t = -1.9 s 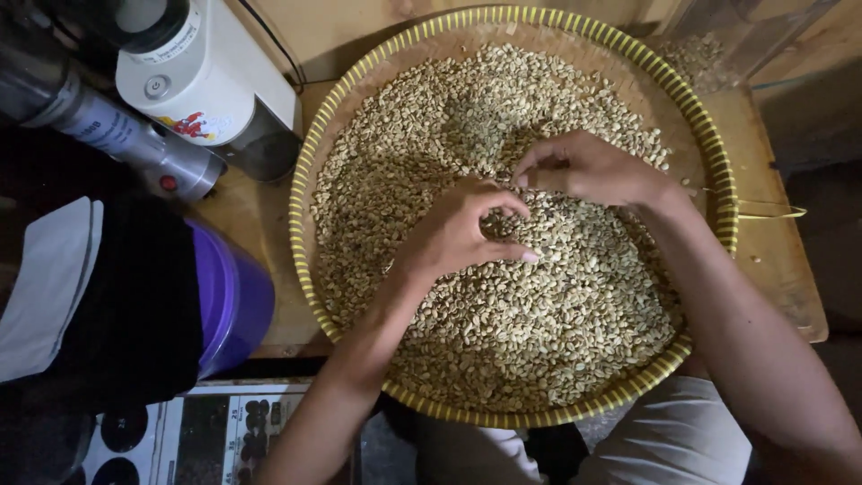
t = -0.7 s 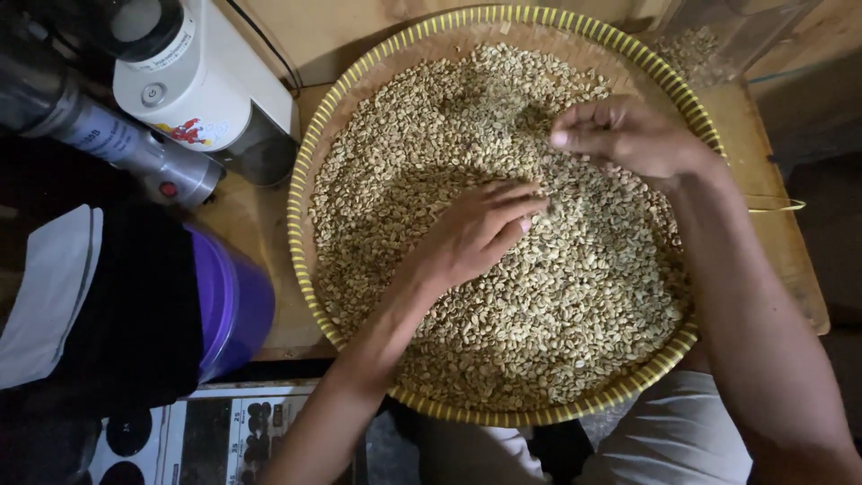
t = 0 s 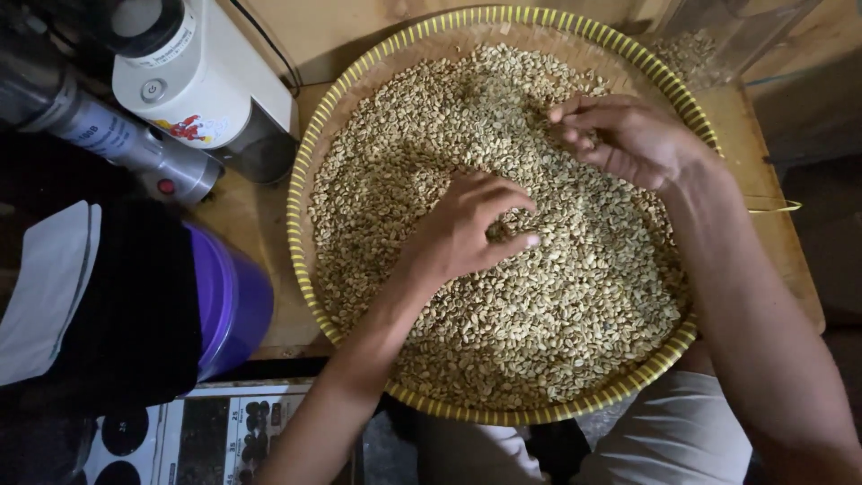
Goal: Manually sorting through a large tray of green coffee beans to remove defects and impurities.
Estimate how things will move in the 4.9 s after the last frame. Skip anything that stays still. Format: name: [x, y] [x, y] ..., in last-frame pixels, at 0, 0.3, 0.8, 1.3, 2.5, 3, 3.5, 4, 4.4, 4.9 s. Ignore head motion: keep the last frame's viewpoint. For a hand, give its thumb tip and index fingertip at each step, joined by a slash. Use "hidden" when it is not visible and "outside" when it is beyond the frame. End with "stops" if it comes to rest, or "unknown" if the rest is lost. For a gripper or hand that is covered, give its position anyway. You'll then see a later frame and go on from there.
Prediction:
small handful of defective coffee beans: [587, 139] [587, 140] [587, 142] [586, 144] hidden hidden [535, 197] [535, 192] [525, 174] [522, 176]
left hand: [534, 241]/[533, 214] [486, 191]/[498, 181] [480, 186]/[481, 165] [494, 190]/[517, 202] [450, 158]/[476, 161] [510, 206]/[551, 214] [500, 233]/[494, 217] [481, 200]/[476, 193] [465, 199]/[475, 188] [473, 200]/[480, 189]
right hand: [575, 119]/[554, 115] [567, 175]/[541, 168] [567, 221]/[552, 216] [564, 111]/[575, 152] [516, 162]/[495, 163] [548, 123]/[526, 126] [521, 247]/[509, 225] [526, 230]/[509, 197] [520, 191]/[506, 177] [515, 195]/[503, 176]

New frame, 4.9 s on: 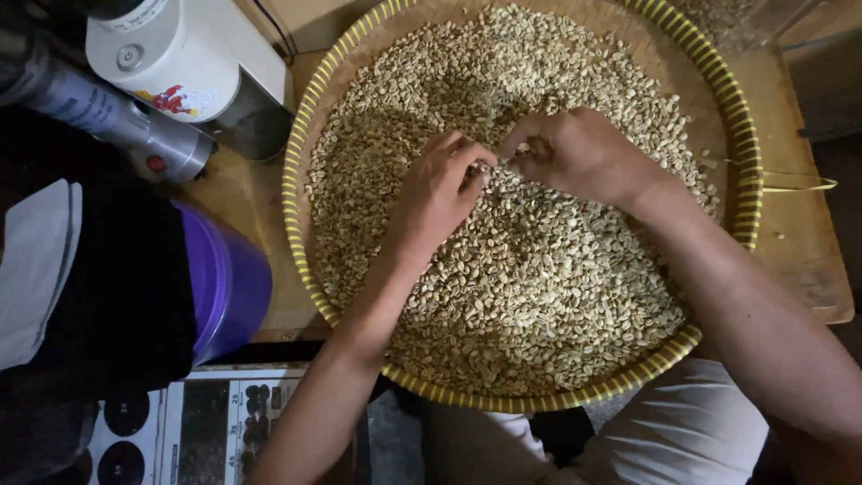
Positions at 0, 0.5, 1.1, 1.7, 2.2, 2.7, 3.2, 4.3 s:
small handful of defective coffee beans: [532, 150] [546, 137] hidden hidden hidden hidden hidden hidden
left hand: [479, 176]/[487, 164] [465, 158]/[480, 149] [468, 169]/[478, 183] [468, 175]/[488, 180] [455, 162]/[477, 143] [477, 161]/[473, 144] [466, 166]/[476, 157] [431, 148]/[450, 119]
right hand: [524, 170]/[511, 149] [538, 152]/[526, 139] [556, 145]/[535, 136] [553, 141]/[534, 136] [541, 156]/[516, 157] [520, 148]/[508, 137] [501, 151]/[491, 146] [551, 128]/[534, 121]

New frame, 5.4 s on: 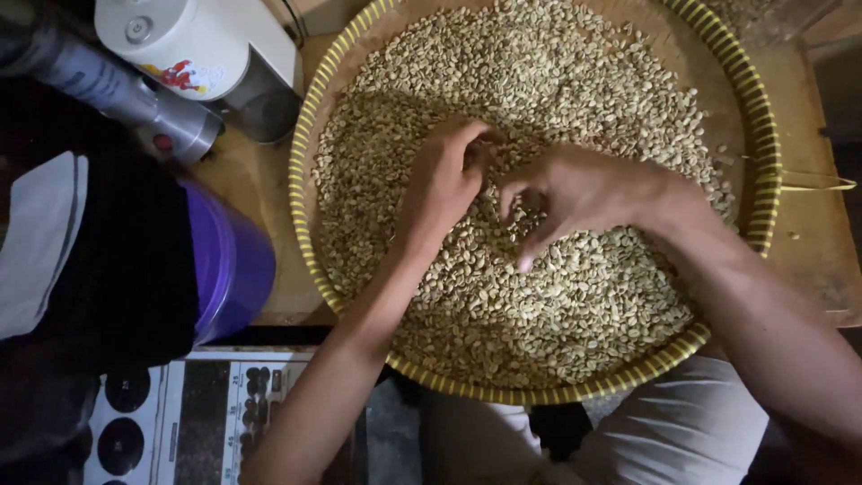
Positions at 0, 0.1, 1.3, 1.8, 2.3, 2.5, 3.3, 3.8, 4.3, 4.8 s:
small handful of defective coffee beans: [529, 202] [523, 212] [610, 229] [619, 216] hidden hidden hidden hidden hidden [580, 241]
left hand: [488, 154]/[499, 140] [491, 152]/[499, 138] [482, 244]/[499, 224] [524, 280]/[525, 262] [485, 243]/[501, 232] [486, 247]/[498, 230] [485, 255]/[498, 251] [482, 260]/[500, 264] [475, 254]/[507, 229] [475, 255]/[509, 227]
right hand: [527, 263]/[505, 212] [515, 266]/[501, 220] [574, 235]/[563, 221] [583, 214]/[579, 208] [558, 229]/[548, 217] [540, 267]/[535, 231] [584, 225]/[560, 219] [593, 220]/[567, 214] [569, 234]/[558, 224] [561, 243]/[546, 231]

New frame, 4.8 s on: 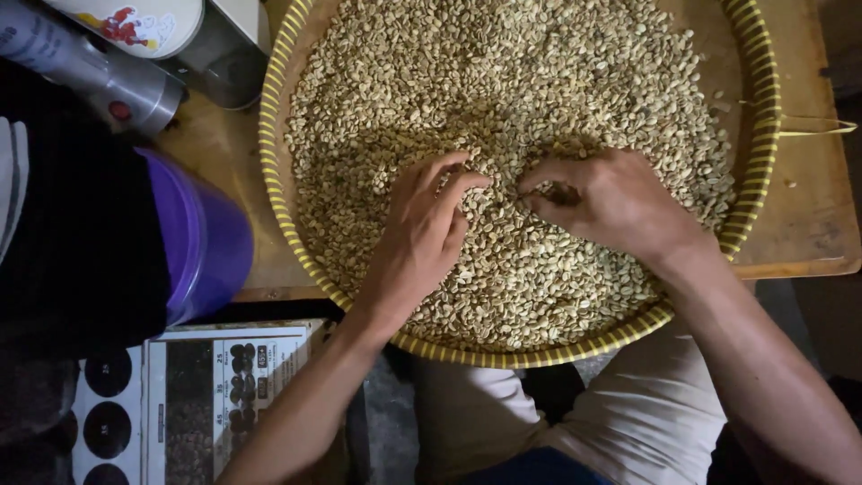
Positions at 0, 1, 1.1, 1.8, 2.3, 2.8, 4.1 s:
small handful of defective coffee beans: [559, 193] [577, 162] [572, 174] [557, 223] [558, 227] hidden [550, 166]
left hand: [448, 210]/[483, 179] [496, 218]/[495, 200] [478, 200]/[480, 190] [484, 217]/[484, 205] [455, 195]/[464, 180] [519, 271]/[507, 222] [478, 215]/[482, 208]
right hand: [540, 196]/[524, 182] [557, 162]/[552, 150] [551, 172]/[537, 164] [539, 242]/[527, 225] [535, 244]/[525, 233] [604, 146]/[617, 186] [519, 202]/[507, 189]

